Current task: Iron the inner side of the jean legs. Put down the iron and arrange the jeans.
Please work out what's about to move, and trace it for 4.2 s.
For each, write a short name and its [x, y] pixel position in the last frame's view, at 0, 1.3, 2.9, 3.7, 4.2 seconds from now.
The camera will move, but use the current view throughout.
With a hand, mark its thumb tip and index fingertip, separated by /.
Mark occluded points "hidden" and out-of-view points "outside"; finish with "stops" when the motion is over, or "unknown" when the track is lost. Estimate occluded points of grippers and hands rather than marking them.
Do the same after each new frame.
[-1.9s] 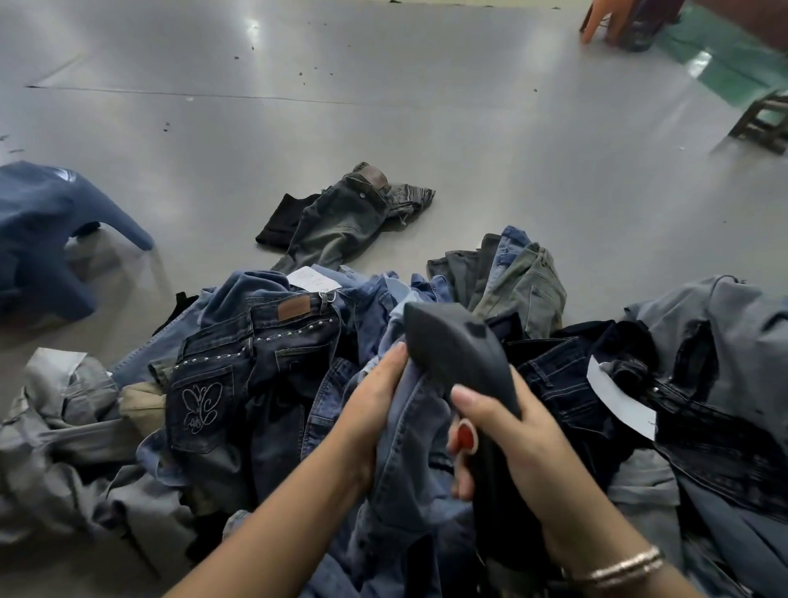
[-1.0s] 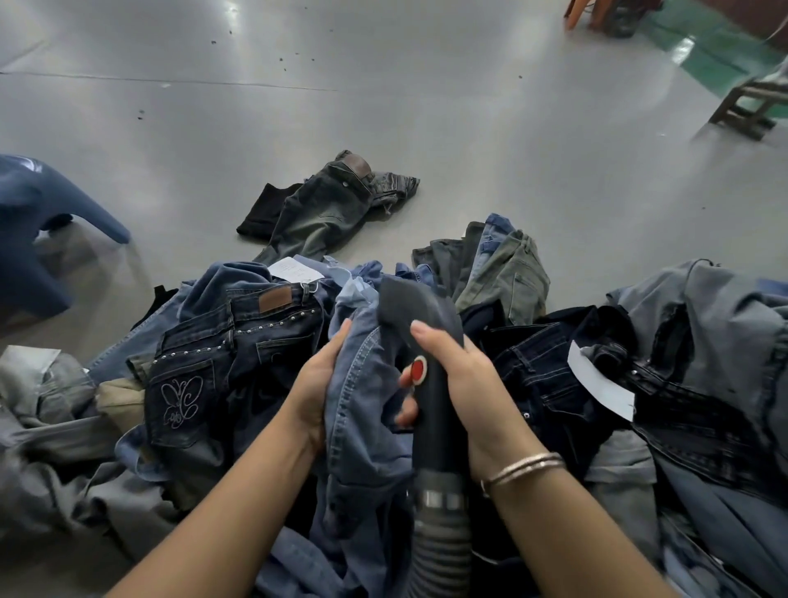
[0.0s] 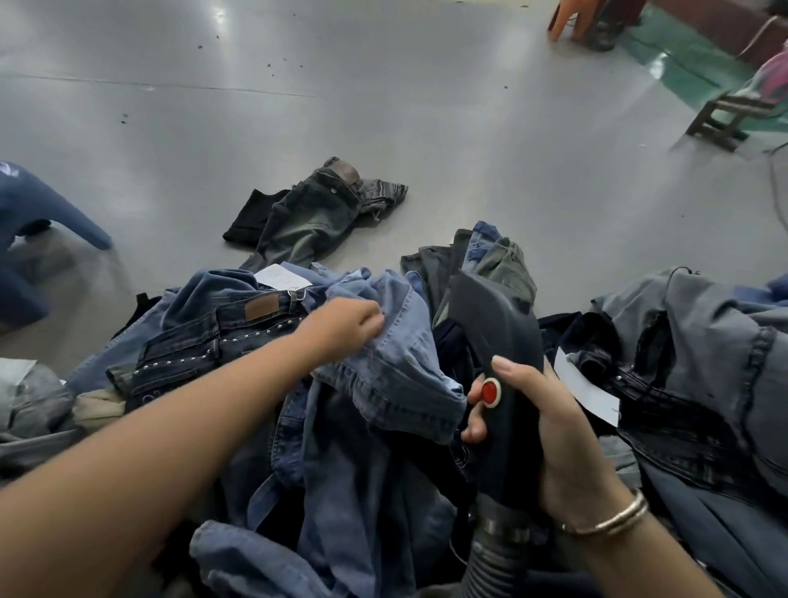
black handheld steam iron with hose: [507, 380] [393, 329] [215, 339] stops
light blue jeans: [388, 364] [323, 355] [480, 198] [642, 123] [679, 261]
blue denim garment with belt: [394, 296] [394, 296] [394, 296] [394, 296] [350, 351]
left hand: [379, 315]/[375, 328] [412, 380]/[424, 400] [430, 317]/[433, 319] [302, 372]/[310, 378] [342, 394]/[331, 401]
right hand: [476, 368]/[474, 364] [386, 345]/[400, 323] [579, 78]/[528, 45] [578, 163]/[570, 147] [351, 394]/[352, 379]

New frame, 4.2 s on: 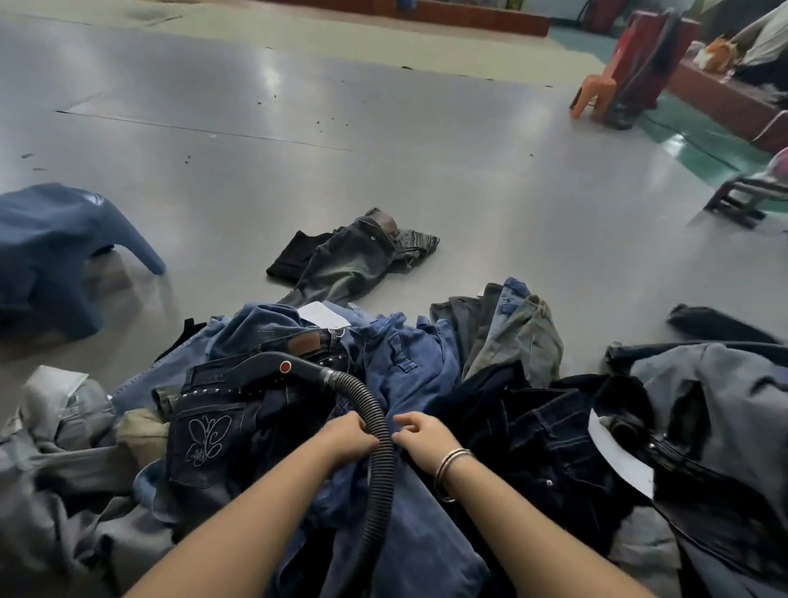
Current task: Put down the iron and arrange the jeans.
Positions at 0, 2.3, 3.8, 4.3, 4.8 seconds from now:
blue denim garment with belt: [406, 395] [466, 385] outside outside outside
left hand: [384, 436]/[373, 442] [427, 373]/[427, 383] outside outside [468, 461]/[462, 430]
right hand: [393, 436]/[392, 422] [565, 412]/[521, 421] outside outside [533, 489]/[578, 451]

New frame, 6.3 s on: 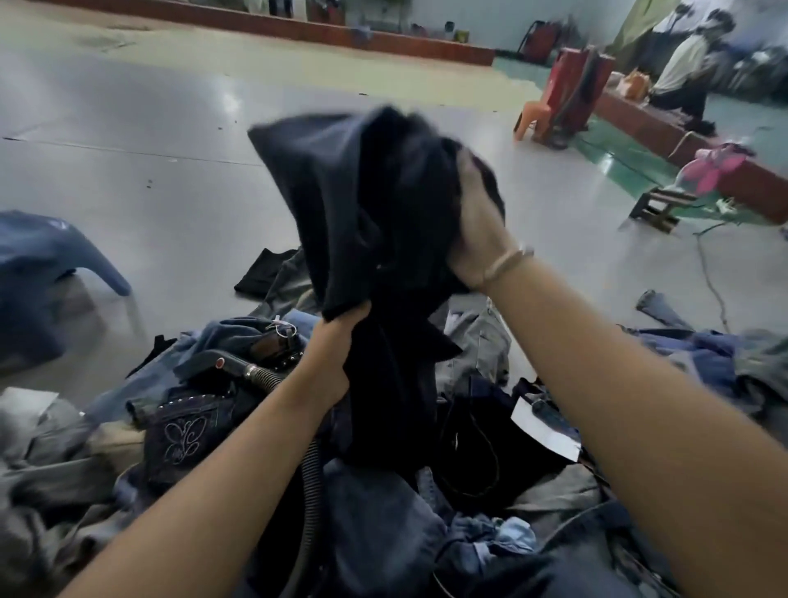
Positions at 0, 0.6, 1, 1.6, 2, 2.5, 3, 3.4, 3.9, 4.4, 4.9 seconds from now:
dark navy jeans: [388, 247] [408, 386] [435, 421] [457, 381] [439, 371] [440, 371] [441, 355] [439, 356] [407, 384] [397, 393] [411, 389]
left hand: [372, 302]/[377, 302] [357, 317]/[369, 324] [354, 371]/[378, 377] [377, 335]/[407, 333] [381, 340]/[396, 346] [353, 312]/[380, 341] [370, 334]/[396, 342] [362, 327]/[382, 327] [402, 487]/[394, 485] [367, 363]/[343, 358] [395, 340]/[399, 359]
right hand: [460, 178]/[432, 184] [454, 296]/[425, 307] [453, 305]/[442, 308] [488, 352]/[480, 350] unknown

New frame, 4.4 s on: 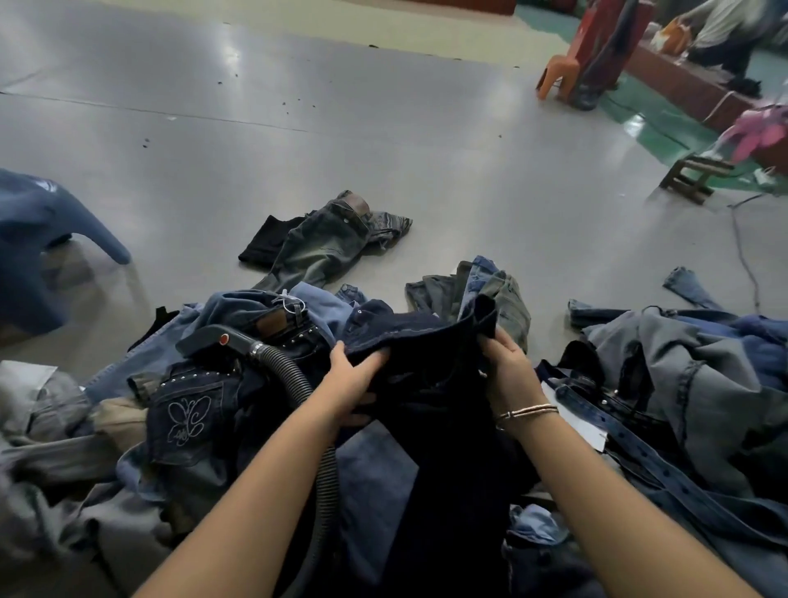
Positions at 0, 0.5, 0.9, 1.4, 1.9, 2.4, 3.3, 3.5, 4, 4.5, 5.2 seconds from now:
dark navy jeans: [437, 401] [442, 409] [437, 413] [463, 435] [473, 406] [426, 427] [386, 419] [382, 420] [422, 410] [439, 397] [449, 399]
left hand: [387, 348]/[359, 340] [423, 325]/[427, 346] [447, 332]/[438, 354] [386, 306]/[416, 337] [380, 298]/[414, 315] [395, 397]/[393, 385] [341, 440]/[302, 427] [334, 452]/[308, 436] [352, 356]/[346, 358] [395, 360]/[406, 333] [403, 432]/[420, 414]
right hand: [472, 339]/[461, 325] [424, 404]/[450, 335] [425, 382]/[422, 365] [531, 342]/[520, 346] [574, 327]/[550, 327] [450, 432]/[445, 440] [362, 473]/[370, 474] [386, 419]/[409, 371] [485, 382]/[465, 348] [489, 378]/[459, 432] [508, 334]/[483, 342]

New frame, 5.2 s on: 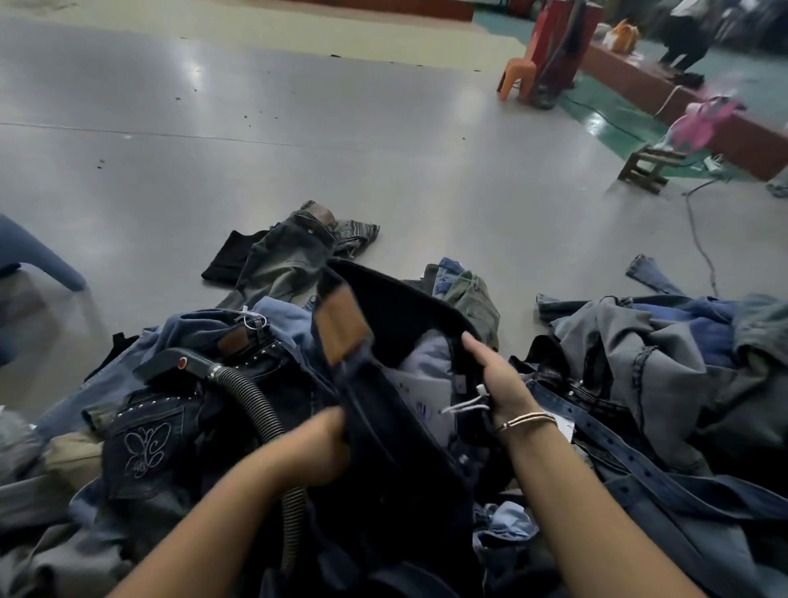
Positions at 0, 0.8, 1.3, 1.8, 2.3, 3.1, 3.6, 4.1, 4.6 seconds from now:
dark navy jeans: [400, 407] [383, 414] [396, 426] [400, 436] [403, 450] [482, 419] [433, 396] [385, 395] [385, 381]
left hand: [355, 444]/[374, 424] [319, 380]/[321, 374] [358, 358]/[377, 384] [336, 374]/[359, 374] [312, 412]/[350, 400] [373, 406]/[388, 413] [348, 358]/[364, 380] [320, 353]/[326, 368] [305, 344]/[348, 327]
right hand: [456, 337]/[430, 347] [444, 363]/[426, 339] [425, 372]/[457, 308] [491, 331]/[460, 331] [526, 331]/[507, 377] unknown

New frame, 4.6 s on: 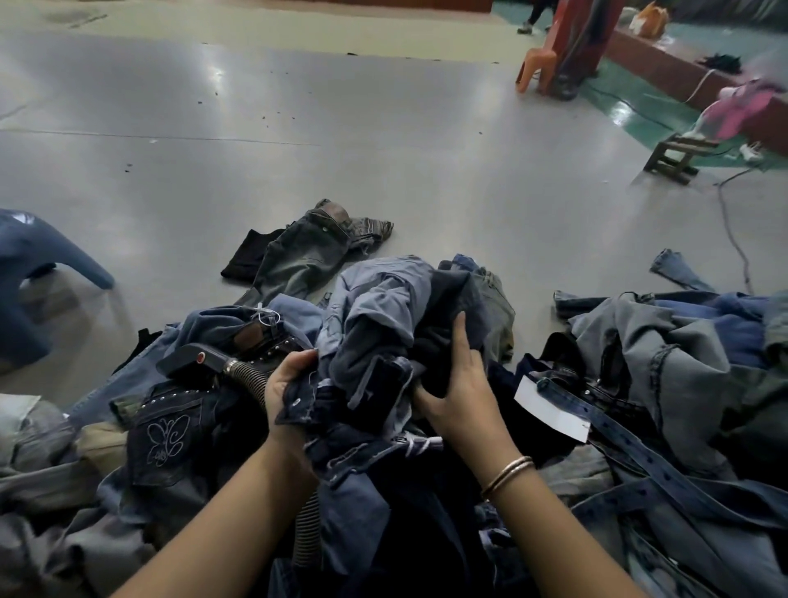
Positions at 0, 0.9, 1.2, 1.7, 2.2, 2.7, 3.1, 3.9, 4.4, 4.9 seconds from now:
dark navy jeans: [388, 376] [482, 343] [448, 351] [439, 378] [474, 350] [449, 359] [432, 357] [479, 343] [470, 416] [384, 372]
left hand: [308, 339]/[351, 323] [419, 343]/[435, 356] [384, 364]/[421, 356] [453, 439]/[462, 386] [437, 389]/[459, 362] [410, 354]/[426, 355] [401, 372]/[407, 340] [456, 380]/[440, 373] [388, 402]/[428, 387] [298, 343]/[326, 326]
right hand: [404, 377]/[464, 302] [473, 335]/[495, 354] [500, 348]/[504, 325] [490, 333]/[457, 332] [539, 318]/[515, 305] [510, 320]/[488, 296] [510, 331]/[482, 285] [530, 308]/[502, 287] [550, 311]/[512, 327] [444, 390]/[444, 396]

